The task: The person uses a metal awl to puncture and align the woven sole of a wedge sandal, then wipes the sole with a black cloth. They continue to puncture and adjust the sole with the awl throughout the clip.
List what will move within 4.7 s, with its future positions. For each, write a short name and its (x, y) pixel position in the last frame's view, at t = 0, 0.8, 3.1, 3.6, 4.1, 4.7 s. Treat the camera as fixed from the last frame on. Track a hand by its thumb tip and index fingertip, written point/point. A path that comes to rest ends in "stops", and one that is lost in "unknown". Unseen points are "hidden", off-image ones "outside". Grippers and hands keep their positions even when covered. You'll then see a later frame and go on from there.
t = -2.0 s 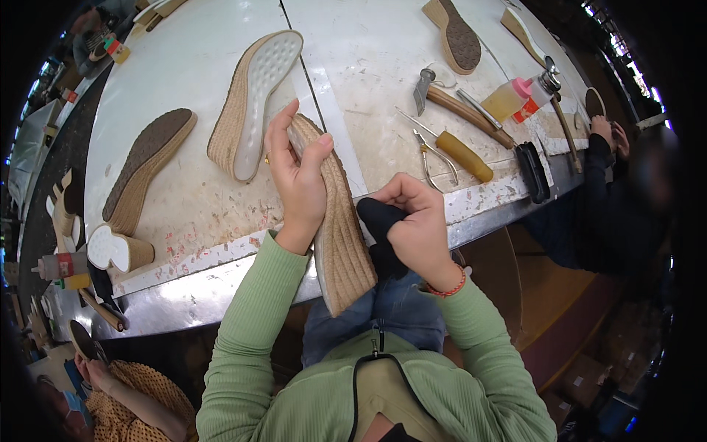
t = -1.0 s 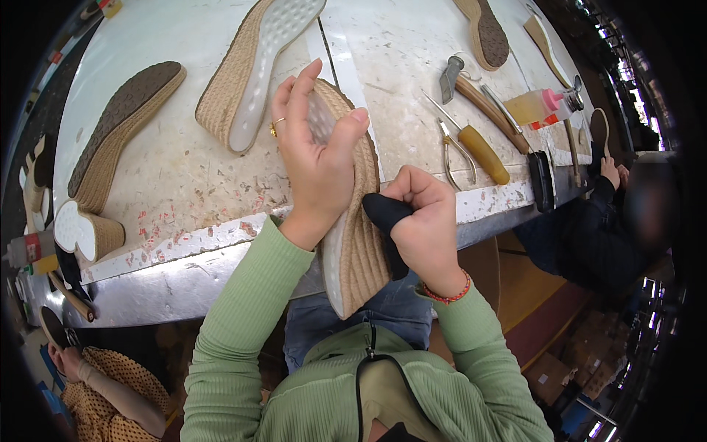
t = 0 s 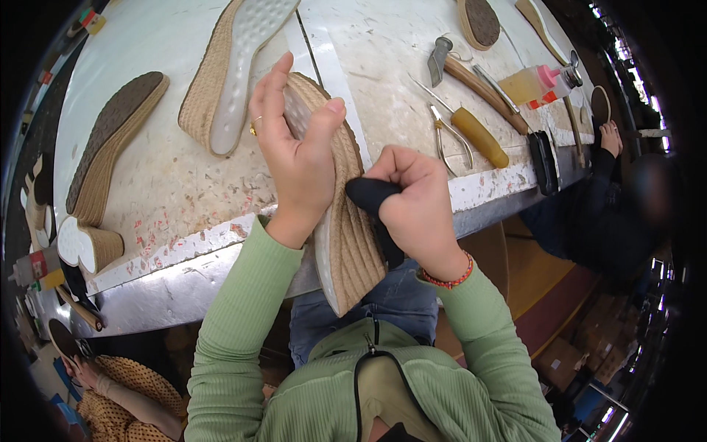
black cloth: (373, 204) (373, 211) (372, 212) (381, 196) (365, 177) (367, 174)
right hand: (351, 193)/(369, 197) (351, 196)/(366, 200) (356, 180)/(360, 172) (364, 164)/(367, 157) (346, 152)/(364, 153) (342, 146)/(363, 149)

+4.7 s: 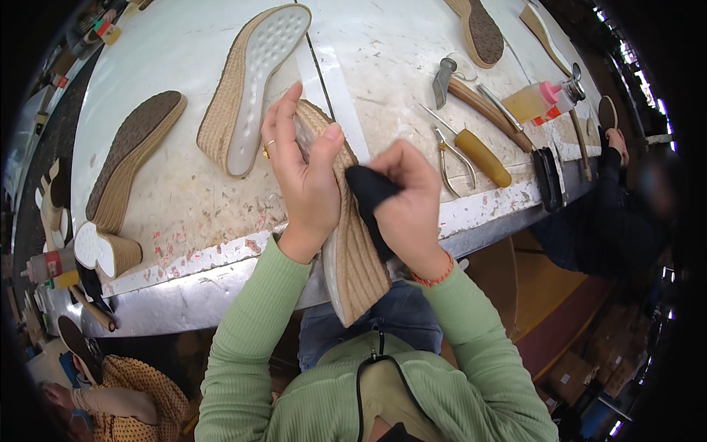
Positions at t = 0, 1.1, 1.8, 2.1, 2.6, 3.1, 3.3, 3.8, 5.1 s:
woven wedge sole with white top: (349, 227) (348, 226) (349, 229) (347, 228) (282, 278) (220, 242) (230, 230) (234, 231) (268, 228)
black cloth: (370, 197) (370, 173) (406, 184) (406, 269) (408, 274) (362, 300) (404, 315) (376, 304) (382, 289)
left hand: (331, 128)/(299, 92) (326, 125)/(301, 95) (306, 170)/(280, 106) (369, 308)/(311, 242) (248, 338)/(228, 278) (180, 317)/(208, 168) (190, 230)/(238, 167) (218, 245)/(245, 182) (311, 255)/(252, 178)
right hand: (348, 170)/(366, 173) (358, 142)/(372, 139) (409, 136)/(411, 130) (388, 246)/(374, 243) (388, 272)/(384, 213) (356, 292)/(345, 262) (379, 301)/(363, 273) (348, 295)/(340, 286) (355, 280)/(359, 273)

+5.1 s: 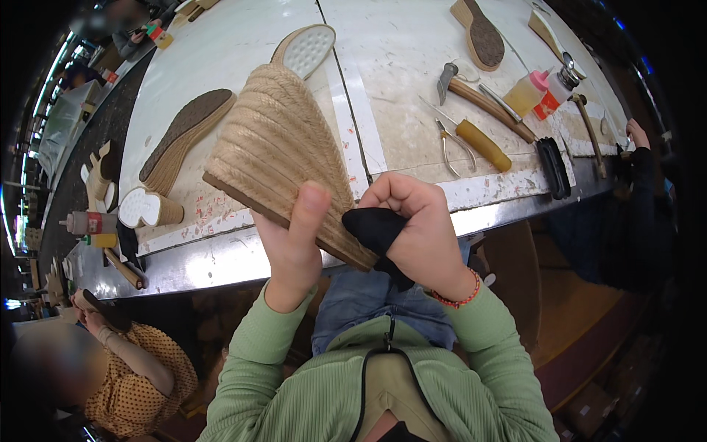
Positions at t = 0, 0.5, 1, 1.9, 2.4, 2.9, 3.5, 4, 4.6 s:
woven wedge sole with white top: (287, 166) (295, 160) (302, 161) (296, 167) (264, 168) (247, 173) (261, 169) (224, 180) (207, 200)
black cloth: (376, 232) (390, 237) (401, 242) (391, 239) (411, 228) (312, 243) (357, 247) (354, 250) (307, 156)
left hand: (312, 176)/(281, 139) (319, 180)/(292, 137) (334, 188)/(299, 147) (302, 175)/(298, 137) (229, 161)/(286, 133) (224, 180)/(252, 146) (259, 176)/(252, 144) (195, 181)/(226, 148) (170, 200)/(226, 157)
right hand: (353, 221)/(357, 215) (358, 224)/(359, 217) (363, 226)/(365, 218) (363, 220)/(359, 214) (412, 194)/(400, 204) (348, 224)/(345, 203) (342, 232)/(332, 215) (355, 218)/(349, 196) (365, 119)/(371, 91)

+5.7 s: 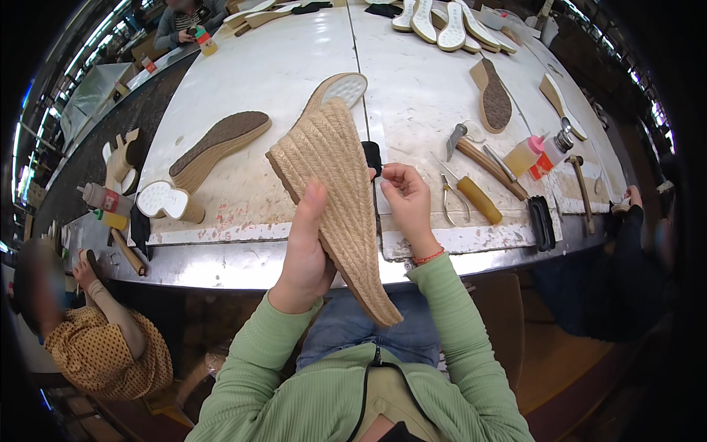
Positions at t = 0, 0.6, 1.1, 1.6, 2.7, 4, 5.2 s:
woven wedge sole with white top: (335, 204) (322, 181) (415, 165) (444, 228) (514, 300) hidden hidden
woven wedge sole with white top: (337, 93) (337, 93) (337, 93) (337, 93) (337, 93) (319, 121) (332, 170)
left hand: (297, 170)/(362, 172) (278, 154)/(333, 148) (417, 204)/(397, 126) (372, 193)/(304, 67) (477, 239)/(446, 136) (310, 166)/(276, 119) (325, 131)/(293, 108)
right hand: (384, 183)/(385, 173) (412, 180)/(412, 169) (464, 283)/(489, 204) (452, 292)/(522, 232) (487, 362)/(565, 328) (392, 283)/(389, 245) (423, 245)/(421, 231)

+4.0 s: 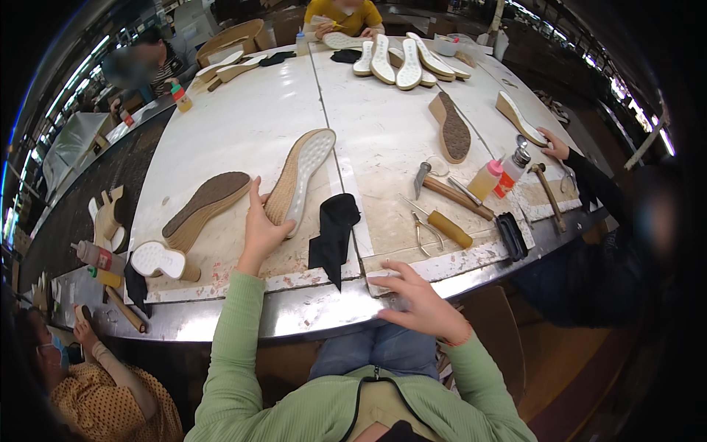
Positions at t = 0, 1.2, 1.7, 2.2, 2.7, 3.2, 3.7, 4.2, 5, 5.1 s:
woven wedge sole with white top: (298, 180) (317, 225) (316, 224) (308, 260) (306, 266) stops
silver metal-handled awl: (464, 190) (464, 190) (464, 190) (470, 192) (501, 216) (391, 226) (386, 236) (388, 246) stops
left hand: (293, 220)/(257, 178) (303, 186)/(271, 166) (299, 169)/(281, 152) (249, 220)/(230, 212) (261, 239)/(236, 221) (320, 266)/(313, 248) (319, 264)/(317, 256) (320, 266)/(317, 256) stops
right hand: (381, 316)/(373, 284) (404, 279)/(400, 267) (445, 255)/(444, 250) (491, 206)/(491, 199) (473, 221)/(475, 214) (348, 245)/(362, 226) (342, 252)/(359, 233) (340, 254)/(359, 244) stops

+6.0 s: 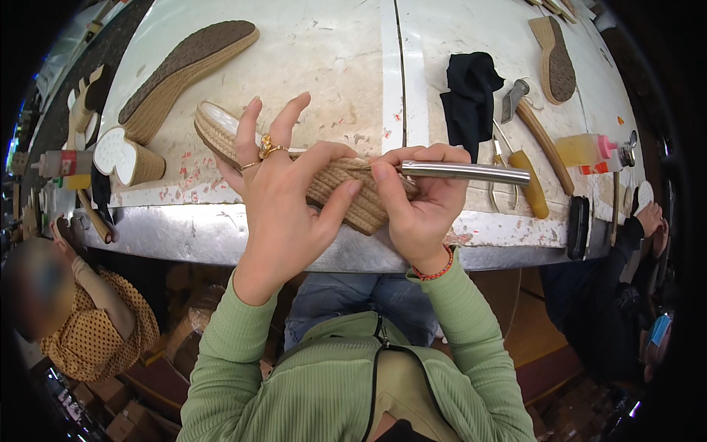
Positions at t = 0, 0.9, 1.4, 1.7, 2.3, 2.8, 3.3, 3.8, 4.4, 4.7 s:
woven wedge sole with white top: (312, 175) (305, 171) (301, 171) (300, 171) (302, 170) (301, 170) stops
silver metal-handled awl: (455, 170) (451, 166) (451, 190) (451, 179) (454, 180) (453, 164) (452, 167) (457, 171) (457, 172) (456, 157)
left hand: (347, 186)/(342, 162) (339, 181)/(341, 160) (339, 180)/(341, 161) (339, 181)/(340, 160) (334, 179)/(340, 162) stops
right hand: (376, 170)/(414, 153) (373, 166)/(419, 147) (368, 170)/(417, 160) (374, 171)/(420, 155) (375, 172)/(422, 159) (372, 161)/(422, 147) (372, 162)/(422, 147) (377, 164)/(427, 149) (376, 165)/(426, 149) (378, 154)/(427, 140)

